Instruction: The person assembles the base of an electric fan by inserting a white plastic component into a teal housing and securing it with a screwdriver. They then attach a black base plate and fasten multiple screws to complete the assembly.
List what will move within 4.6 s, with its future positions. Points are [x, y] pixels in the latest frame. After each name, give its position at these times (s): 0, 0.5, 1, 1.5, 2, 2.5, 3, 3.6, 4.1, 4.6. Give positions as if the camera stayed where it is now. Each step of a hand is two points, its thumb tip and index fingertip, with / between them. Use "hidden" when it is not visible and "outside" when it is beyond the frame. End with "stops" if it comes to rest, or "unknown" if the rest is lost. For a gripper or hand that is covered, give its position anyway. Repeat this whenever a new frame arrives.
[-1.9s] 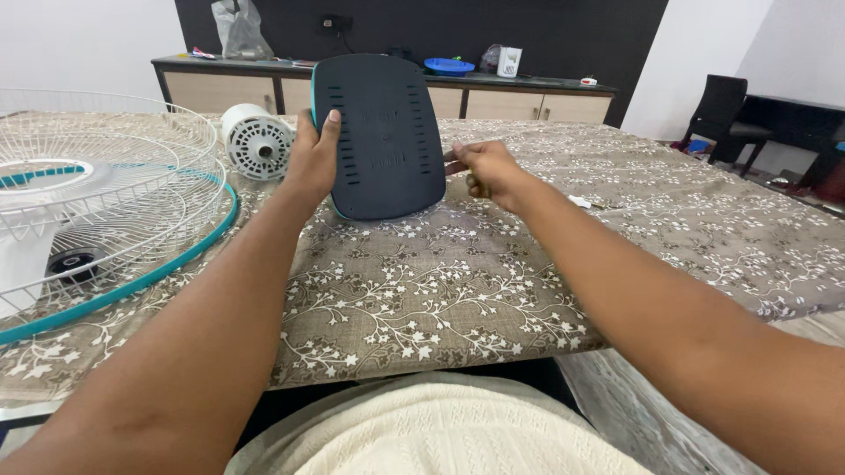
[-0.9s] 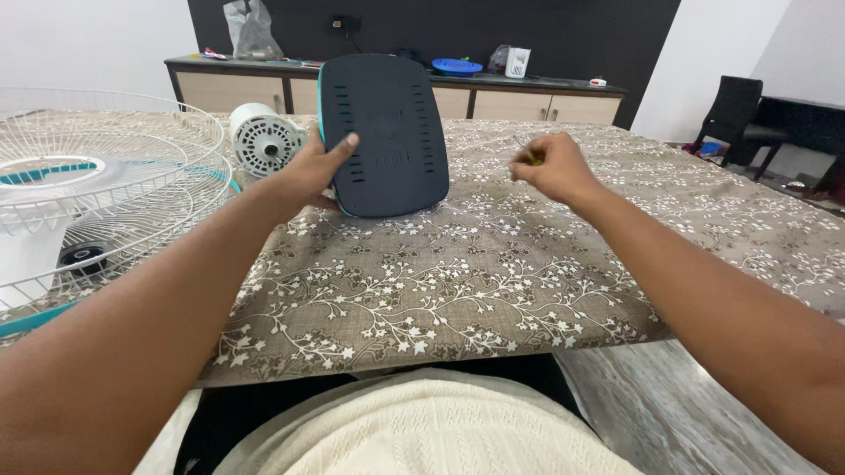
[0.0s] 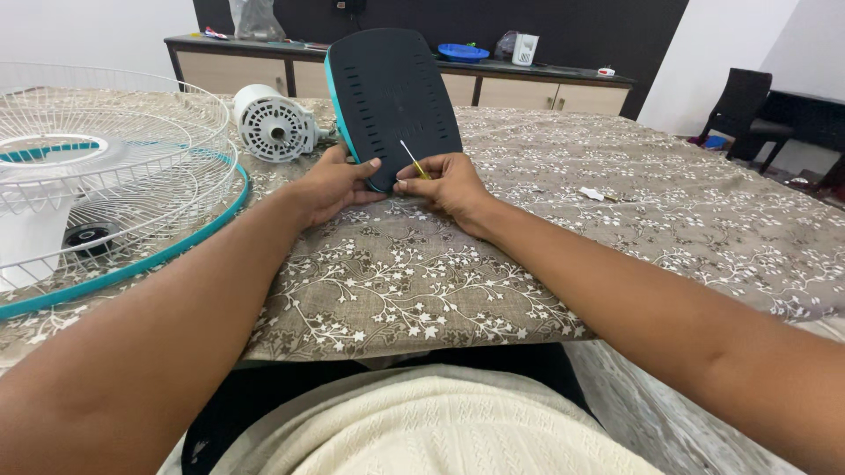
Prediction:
right hand: [400, 185]/[399, 180] [392, 185]/[391, 183] [391, 183]/[394, 182] [406, 177]/[412, 165] [410, 176]/[407, 168] [412, 172]/[410, 168] [418, 164]/[421, 156] [426, 164]/[421, 158] [424, 170]/[419, 164] [421, 171]/[417, 167]

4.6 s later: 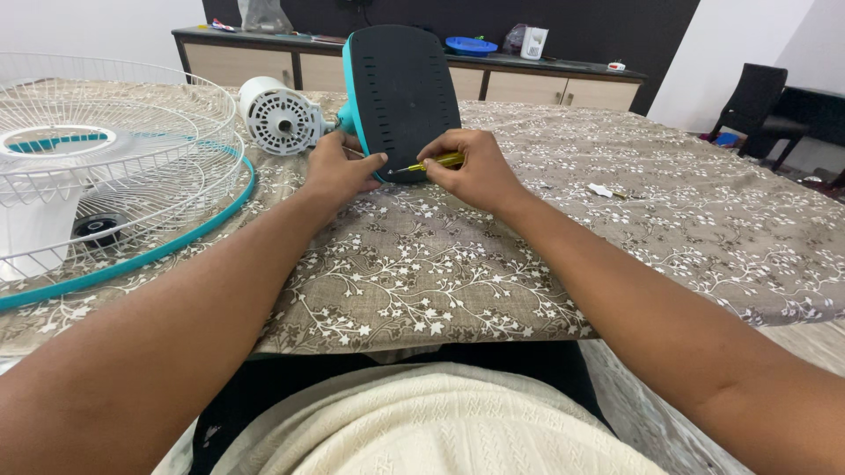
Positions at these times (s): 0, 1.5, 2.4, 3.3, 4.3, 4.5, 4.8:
yellow-handled screwdriver: [433, 162] [415, 168] [417, 169] [416, 170] [408, 171] [417, 171] [416, 166]
right hand: [427, 165]/[424, 161] [410, 169]/[430, 168] [413, 174]/[433, 171] [410, 172]/[434, 173] [404, 169]/[431, 173] [413, 179]/[427, 164] [408, 173]/[430, 169]

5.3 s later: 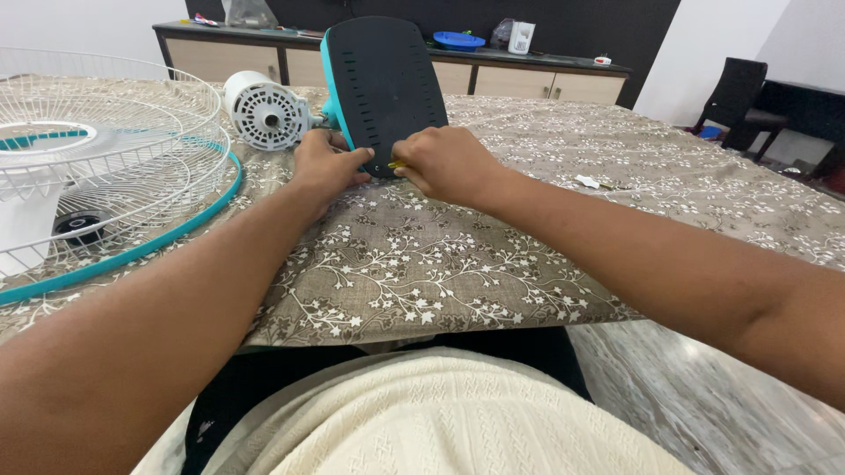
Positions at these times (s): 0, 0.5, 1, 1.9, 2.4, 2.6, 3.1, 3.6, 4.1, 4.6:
yellow-handled screwdriver: [397, 165] [400, 162] [396, 166] [405, 173] [412, 174] [412, 174] [401, 168] [388, 166] [417, 171] [562, 164]
small silver screw: [378, 168] [379, 167] [379, 168] [374, 167] [373, 167] [370, 167] [369, 167] [367, 168] [362, 161] [341, 164]
left hand: [369, 153]/[356, 154] [367, 153]/[356, 156] [367, 154]/[354, 155] [368, 153]/[358, 151] [364, 151]/[354, 150] [362, 147]/[352, 147] [362, 145]/[348, 140] [361, 148]/[356, 150] [354, 142]/[344, 141] [334, 143]/[329, 136]
right hand: [400, 172]/[410, 164] [395, 164]/[405, 171] [401, 175]/[408, 171] [401, 175]/[402, 181] [403, 180]/[407, 172] [400, 178]/[400, 170] [397, 177]/[394, 166] [389, 170]/[386, 167] [420, 177]/[425, 179] [548, 180]/[548, 165]

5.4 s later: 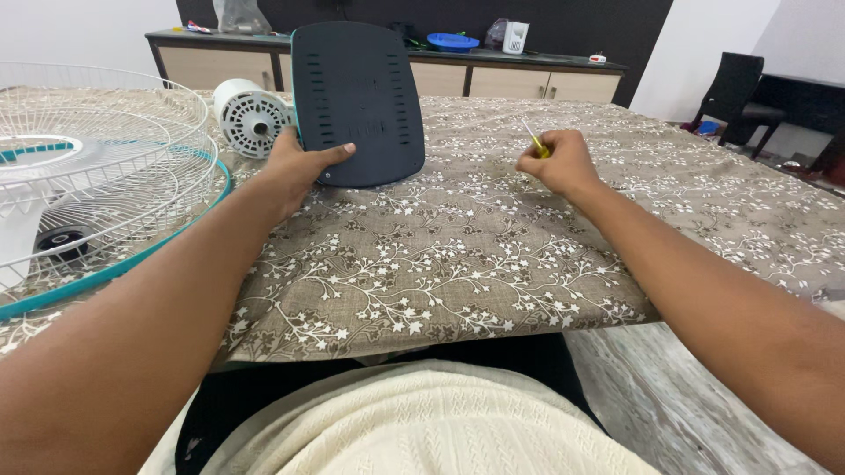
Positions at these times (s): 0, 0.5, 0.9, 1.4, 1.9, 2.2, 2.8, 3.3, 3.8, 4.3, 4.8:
teal fan base with black bottom plate: [357, 104] [355, 102] [361, 98] [357, 96] [352, 91] [358, 94] [378, 104] stops
yellow-handled screwdriver: [539, 146] [430, 152] [433, 151] [442, 157] [440, 157] [437, 156] [431, 164] [432, 168] stops
small silver screw: [327, 175] [319, 159] [312, 146] [306, 152] [301, 150] [307, 150] [324, 143] stops
left hand: [347, 151]/[315, 136] [322, 140]/[303, 137] [350, 150]/[340, 154] [347, 147]/[331, 154] [351, 150]/[346, 151] [356, 153]/[344, 153] [367, 164]/[345, 154] [366, 162]/[348, 154] stops
right hand: [517, 167]/[523, 164] [423, 173]/[416, 165] [418, 169]/[416, 159] [418, 171]/[419, 164] [419, 170]/[419, 163] [416, 174]/[415, 165] [416, 184]/[416, 175] [417, 189]/[417, 180] stops

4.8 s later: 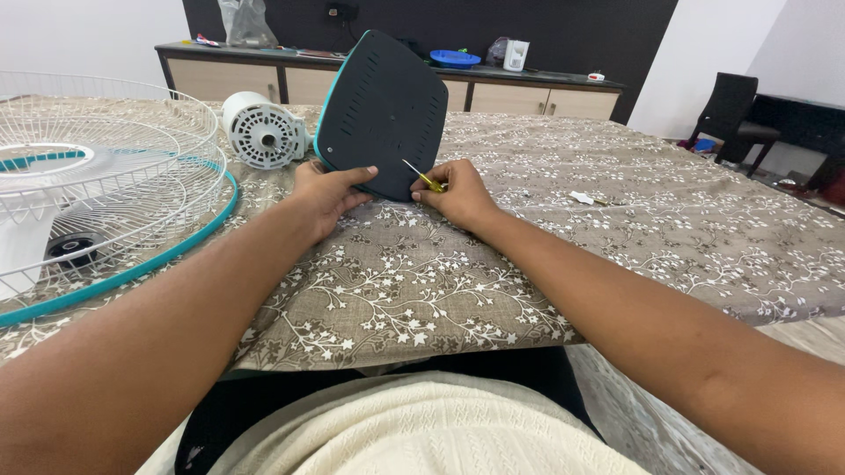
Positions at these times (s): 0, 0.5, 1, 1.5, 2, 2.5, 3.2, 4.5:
left hand: [371, 171]/[356, 162] [371, 171]/[356, 161] [370, 170]/[354, 160] [369, 168]/[354, 159] [357, 165]/[338, 161] stops
right hand: [415, 198]/[416, 193] [414, 197]/[415, 189] [411, 198]/[418, 191] [411, 193]/[425, 180] [433, 187]/[432, 182] [424, 190]/[424, 185] [416, 190]/[418, 182] [411, 181]/[429, 187]

